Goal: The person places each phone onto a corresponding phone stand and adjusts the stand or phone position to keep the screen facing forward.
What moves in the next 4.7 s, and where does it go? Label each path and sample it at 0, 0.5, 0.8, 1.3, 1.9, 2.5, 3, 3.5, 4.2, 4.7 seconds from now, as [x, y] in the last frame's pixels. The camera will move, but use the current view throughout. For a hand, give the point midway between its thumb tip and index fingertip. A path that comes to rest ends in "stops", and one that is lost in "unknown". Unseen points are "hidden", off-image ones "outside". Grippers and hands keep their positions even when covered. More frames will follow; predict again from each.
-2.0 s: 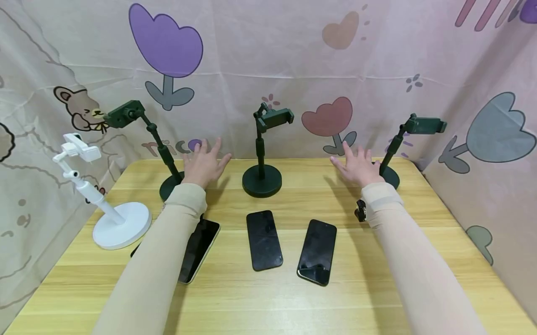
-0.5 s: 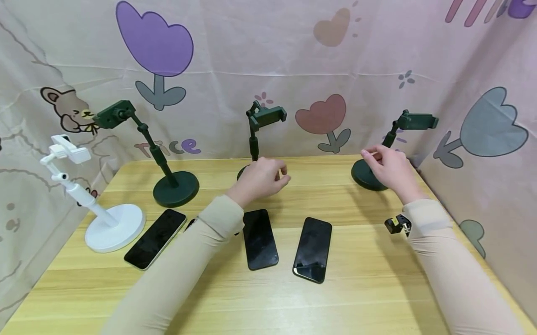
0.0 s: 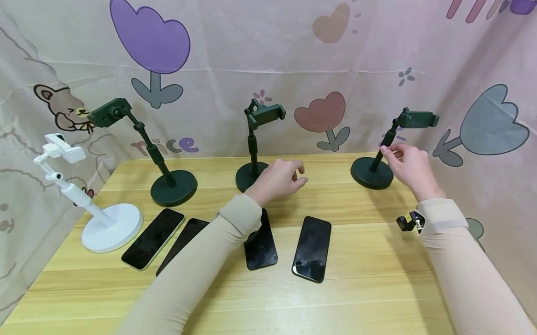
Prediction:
dark green phone stand: [385, 144] [385, 144] [385, 144] [384, 145] [380, 146] [361, 148] [344, 151] [329, 155] [318, 161] [313, 165]
left hand: [301, 178] [314, 178] [317, 176] [321, 175] [322, 174] [320, 173] [319, 170] [320, 168] [313, 174] [310, 177]
right hand: [384, 150] [393, 138] [391, 135] [386, 138] [378, 141] [359, 145] [340, 148] [326, 152] [315, 157] [310, 162]

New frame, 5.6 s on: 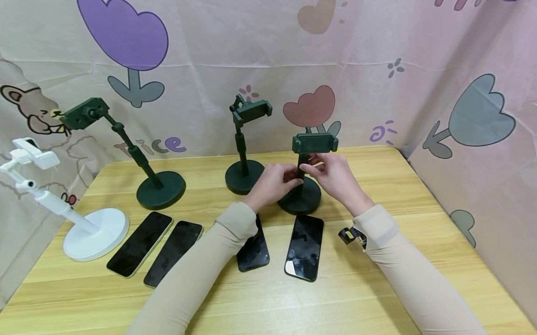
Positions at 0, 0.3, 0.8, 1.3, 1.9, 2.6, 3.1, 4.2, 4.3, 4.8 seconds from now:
black smartphone: [305, 248] [305, 248] [305, 248] [305, 248] [305, 248] [305, 248] [305, 248] [306, 248] [308, 248] [318, 252]
left hand: [298, 179] [298, 179] [296, 180] [294, 184] [293, 206] [284, 214] [281, 212] [280, 206] stops
right hand: [297, 162] [297, 162] [298, 162] [310, 170] [319, 187] [317, 216] [304, 231] [298, 234] [300, 235] [303, 237]

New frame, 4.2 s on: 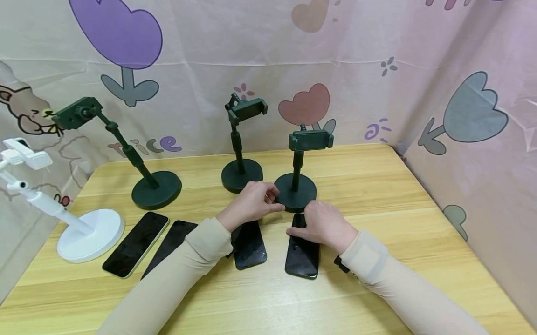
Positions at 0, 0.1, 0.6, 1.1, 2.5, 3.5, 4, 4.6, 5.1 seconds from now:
black smartphone: [303, 246] [305, 246] [314, 249] [321, 252] [324, 250] [323, 242] [322, 237] [322, 229] [326, 217]
left hand: [277, 204] [277, 204] [277, 204] [278, 202] [279, 169] [286, 145] stops
right hand: [295, 232] [296, 232] [299, 235] [302, 236] [306, 239] [308, 229] [309, 222] [309, 212] [317, 199]

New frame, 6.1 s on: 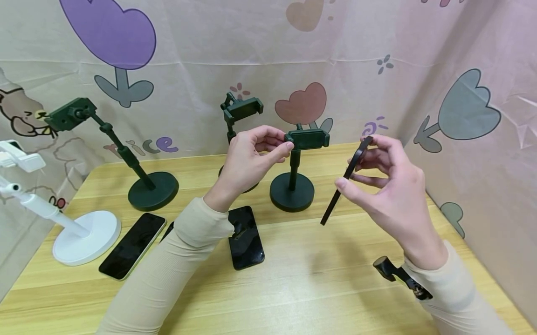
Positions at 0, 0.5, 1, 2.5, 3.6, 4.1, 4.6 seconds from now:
black smartphone: [345, 180] [347, 146] [345, 118] [320, 113] [317, 118] [328, 103] [332, 94]
right hand: [345, 162] [351, 126] [351, 94] [319, 88] [313, 89] [328, 75] [330, 62]

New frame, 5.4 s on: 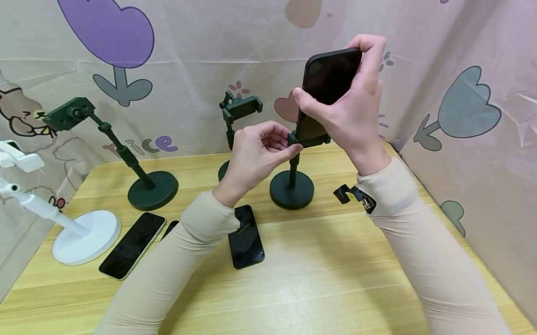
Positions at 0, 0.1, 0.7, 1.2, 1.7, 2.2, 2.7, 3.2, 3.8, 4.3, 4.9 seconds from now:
black smartphone: [326, 96] [325, 95] [321, 96] [319, 97] [331, 91] [328, 97] [324, 98] [321, 102] [317, 104] [317, 105] [310, 116]
right hand: [316, 68] [315, 68] [312, 69] [309, 68] [332, 58] [327, 65] [321, 65] [313, 69] [308, 75] [308, 78] [302, 92]

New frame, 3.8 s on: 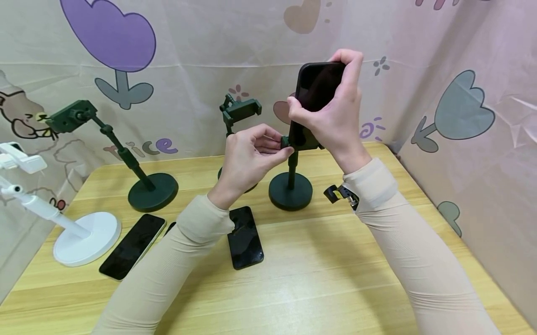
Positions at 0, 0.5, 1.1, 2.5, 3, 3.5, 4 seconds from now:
black smartphone: [315, 106] [314, 108] [309, 118] [305, 130] [306, 133] stops
right hand: [305, 79] [306, 81] [300, 95] [298, 108] [299, 113] [298, 115] [308, 107]

